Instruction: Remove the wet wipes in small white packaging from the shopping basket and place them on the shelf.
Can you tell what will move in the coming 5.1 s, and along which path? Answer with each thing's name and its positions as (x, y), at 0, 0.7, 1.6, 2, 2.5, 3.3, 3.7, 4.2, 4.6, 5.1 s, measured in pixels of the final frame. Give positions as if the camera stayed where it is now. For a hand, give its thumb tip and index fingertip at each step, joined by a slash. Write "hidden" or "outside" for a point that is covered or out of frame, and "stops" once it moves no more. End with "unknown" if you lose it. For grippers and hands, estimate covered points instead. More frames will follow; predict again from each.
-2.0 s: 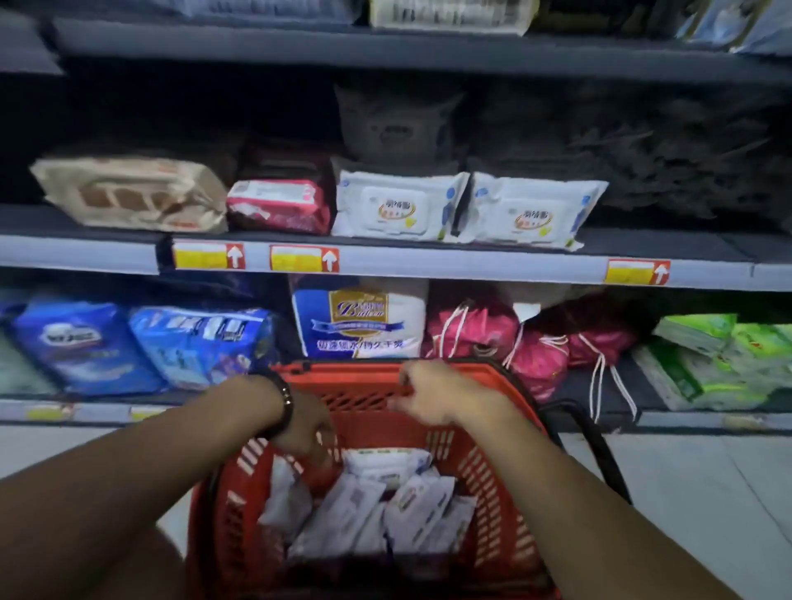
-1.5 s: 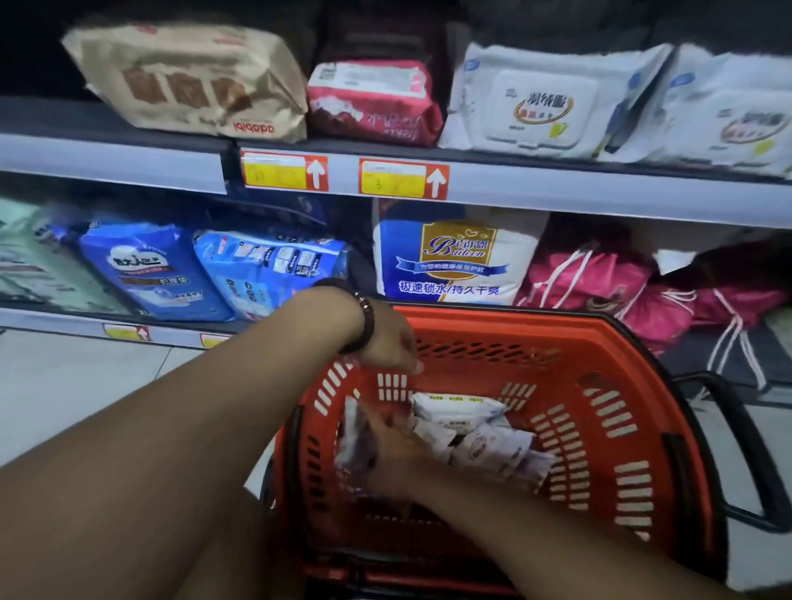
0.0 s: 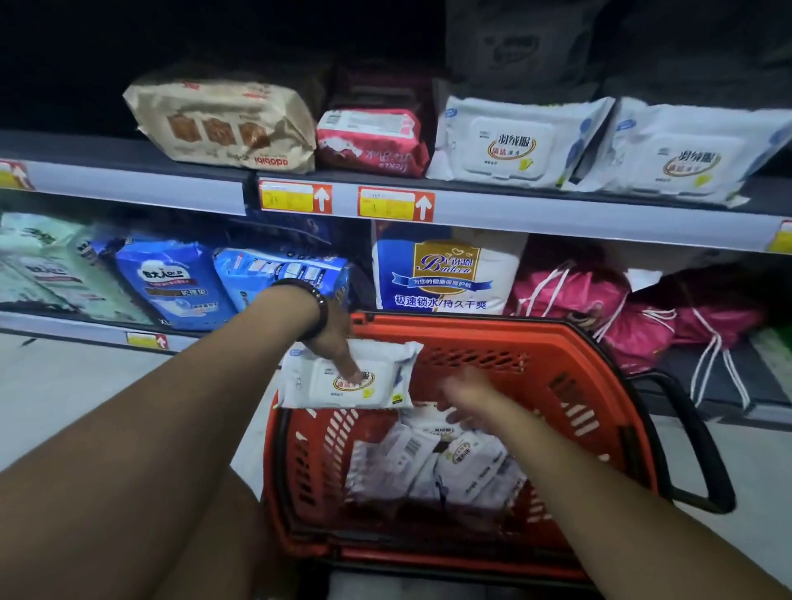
small white wet wipes pack: (349, 376) (382, 359) (384, 324) (435, 337) (446, 332) (483, 280) (497, 253) (721, 202) (760, 170) (743, 185)
small white wet wipes pack: (398, 460) (389, 447) (507, 332) (506, 298) (512, 289) (556, 241) (630, 240) outside outside outside
left hand: (370, 378)/(344, 348) (398, 370)/(374, 352) (416, 314)/(400, 315) (476, 228)/(495, 301) (514, 260)/(496, 277) (535, 261)/(515, 269) (503, 306)/(513, 249) (714, 223)/(721, 151) (725, 191)/(787, 140) (725, 201)/(774, 151)
right hand: (439, 386)/(438, 397) (380, 460)/(395, 457) (523, 333)/(522, 318) (548, 332)/(523, 303) (501, 307)/(537, 271) (511, 254)/(555, 253) (564, 272)/(639, 199) outside outside outside

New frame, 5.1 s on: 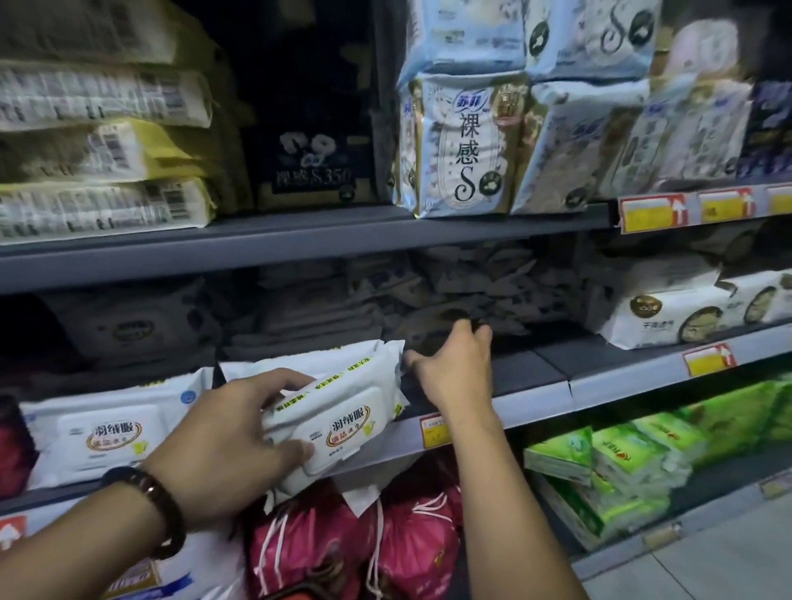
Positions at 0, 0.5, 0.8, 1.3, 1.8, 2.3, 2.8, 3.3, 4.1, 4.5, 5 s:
small white wet wipes pack: (337, 421) (393, 371) (409, 364) (466, 336) (436, 348) (442, 354) stops
left hand: (312, 449)/(322, 399) (377, 387)/(386, 365) (387, 368)/(399, 347) (396, 365)/(395, 329) (434, 431)/(421, 371) (374, 526)/(384, 458) outside outside outside outside unknown
right hand: (407, 350)/(451, 332) (381, 418)/(417, 333) (406, 397)/(446, 324) (444, 354)/(500, 313) (420, 365)/(460, 328) (385, 440)/(392, 424) outside outside outside outside outside

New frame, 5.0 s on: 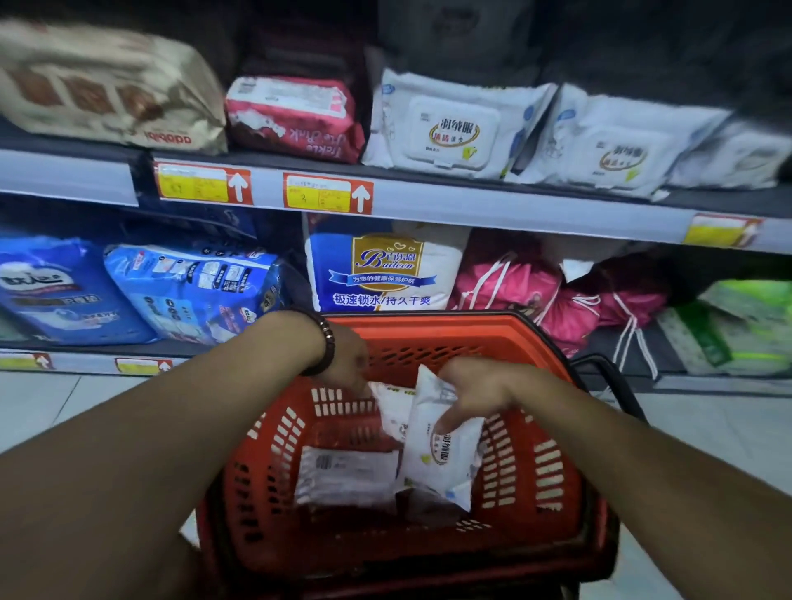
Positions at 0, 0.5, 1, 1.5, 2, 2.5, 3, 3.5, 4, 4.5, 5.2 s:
small white wet wipes pack: (387, 365) (405, 285) (393, 221) (376, 178) (368, 217) (402, 177) (416, 208) (605, 166) (671, 206) outside outside
small white wet wipes pack: (442, 439) (490, 373) (546, 242) (484, 204) (436, 267) (481, 199) (528, 189) outside (770, 157) outside (775, 151)
right hand: (435, 432)/(452, 409) (542, 359)/(518, 320) (594, 218)/(563, 218) (504, 214)/(517, 203) (443, 317)/(427, 179) (462, 207)/(555, 171) (478, 222)/(581, 175) outside (732, 160)/outside outside outside

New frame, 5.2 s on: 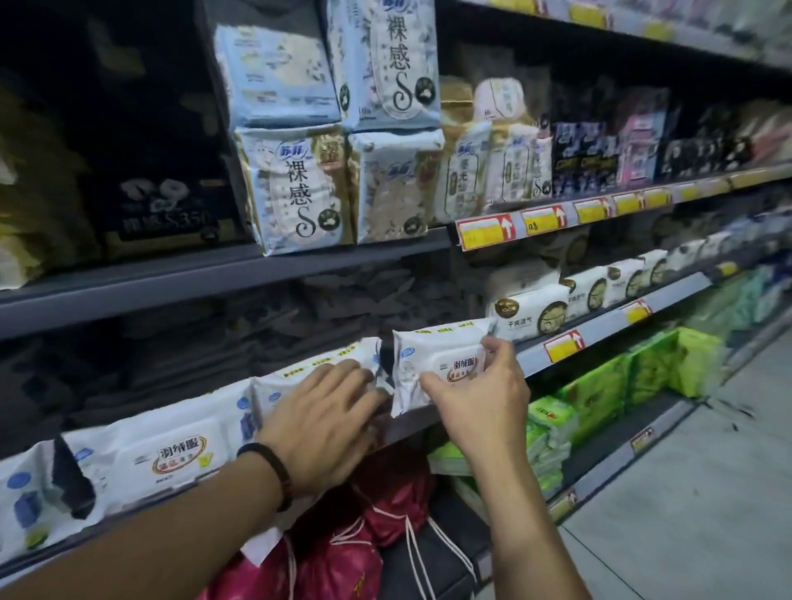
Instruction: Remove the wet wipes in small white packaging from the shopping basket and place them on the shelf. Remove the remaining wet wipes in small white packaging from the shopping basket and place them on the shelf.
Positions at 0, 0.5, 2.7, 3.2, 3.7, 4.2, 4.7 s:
small white wet wipes pack: (442, 364) (421, 328) hidden hidden (402, 342) stops
small white wet wipes pack: (322, 381) (325, 380) hidden (361, 373) stops
left hand: (373, 428)/(375, 395) (357, 427)/(360, 398) unknown
right hand: (425, 373)/(482, 341) (404, 333)/(453, 306) unknown

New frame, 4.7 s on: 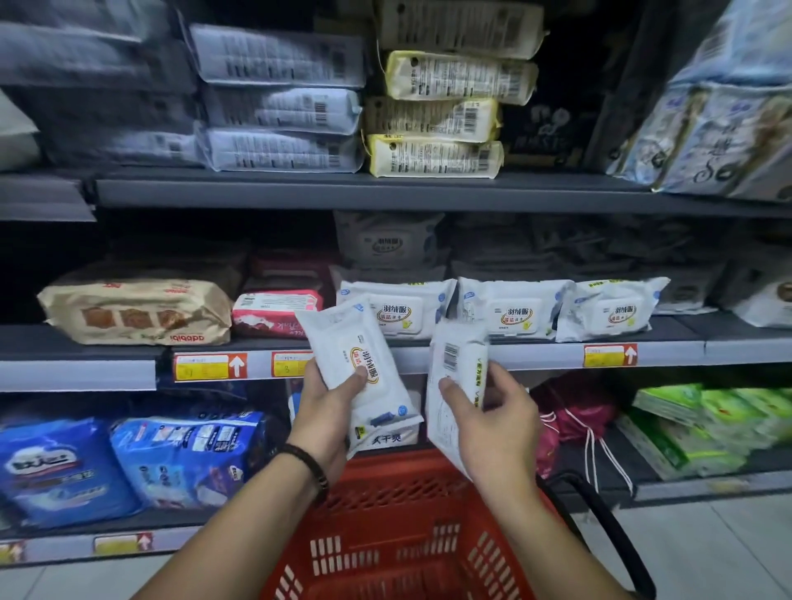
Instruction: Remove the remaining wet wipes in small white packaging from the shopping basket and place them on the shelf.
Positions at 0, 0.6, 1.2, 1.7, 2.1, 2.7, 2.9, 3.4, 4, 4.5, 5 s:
small white wet wipes pack: (359, 367) (366, 355) (380, 352) (381, 359) (384, 342) (535, 292) (606, 310) (657, 314) (663, 307) (762, 305) (734, 305)
small white wet wipes pack: (457, 393) (422, 397) (438, 381) (437, 394) (447, 378) (631, 301) (687, 295) (720, 298) (716, 300) hidden hidden
left hand: (366, 369)/(351, 351) (382, 359)/(381, 345) (420, 380)/(394, 344) (406, 378)/(388, 342) (416, 382)/(391, 357) (567, 307)/(556, 295) (626, 318)/(603, 311) (660, 316)/(649, 310) (661, 307)/(647, 302) (746, 323)/(747, 308) (708, 314)/(706, 270)
right hand: (445, 380)/(460, 364) (437, 405)/(444, 355) (427, 366)/(473, 356) (416, 424)/(455, 342) (425, 378)/(468, 367) (619, 302)/(660, 289) (674, 295)/(728, 289) (692, 302)/(761, 287) (757, 280)/(752, 288) (789, 324)/outside (721, 318)/(746, 296)

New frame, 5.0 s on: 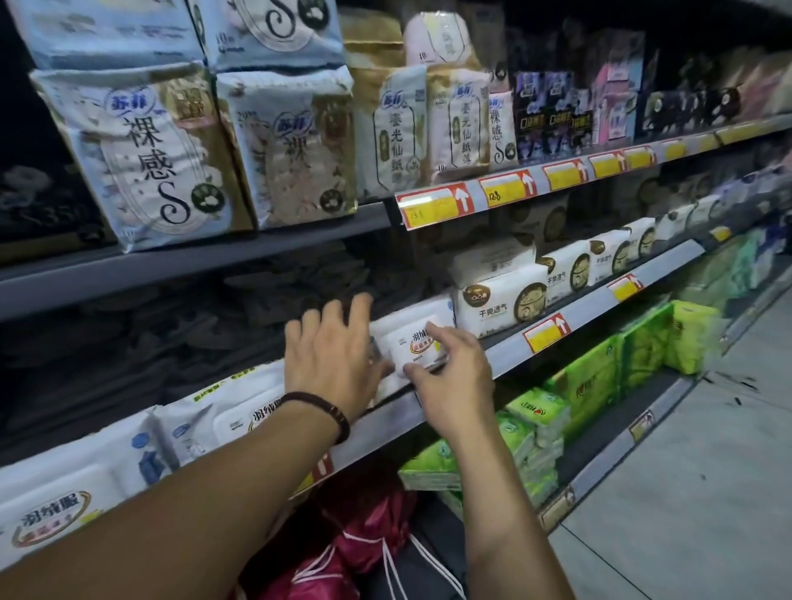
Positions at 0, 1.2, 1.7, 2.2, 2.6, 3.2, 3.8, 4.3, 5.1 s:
small white wet wipes pack: (235, 412) (235, 412) (235, 412) (239, 414) (263, 398) (272, 404) stops
small white wet wipes pack: (412, 340) (405, 338) (394, 339) (404, 343) stops
white lidded wet wipes pack: (68, 501) (68, 501) (68, 501) (68, 501) (68, 501) (46, 502) (56, 486) (56, 497) (56, 497)
left hand: (388, 364)/(362, 311) (409, 442)/(399, 359) (397, 441)/(393, 360) (231, 562)/(240, 449) (278, 511)/(274, 399) outside/(146, 509) outside/(62, 494) outside outside
right hand: (406, 360)/(425, 322) (407, 372)/(414, 339) (419, 380)/(405, 341) (297, 391)/(315, 362) (272, 415)/(316, 360) (173, 473)/(195, 428) (43, 572)/(98, 464) outside outside

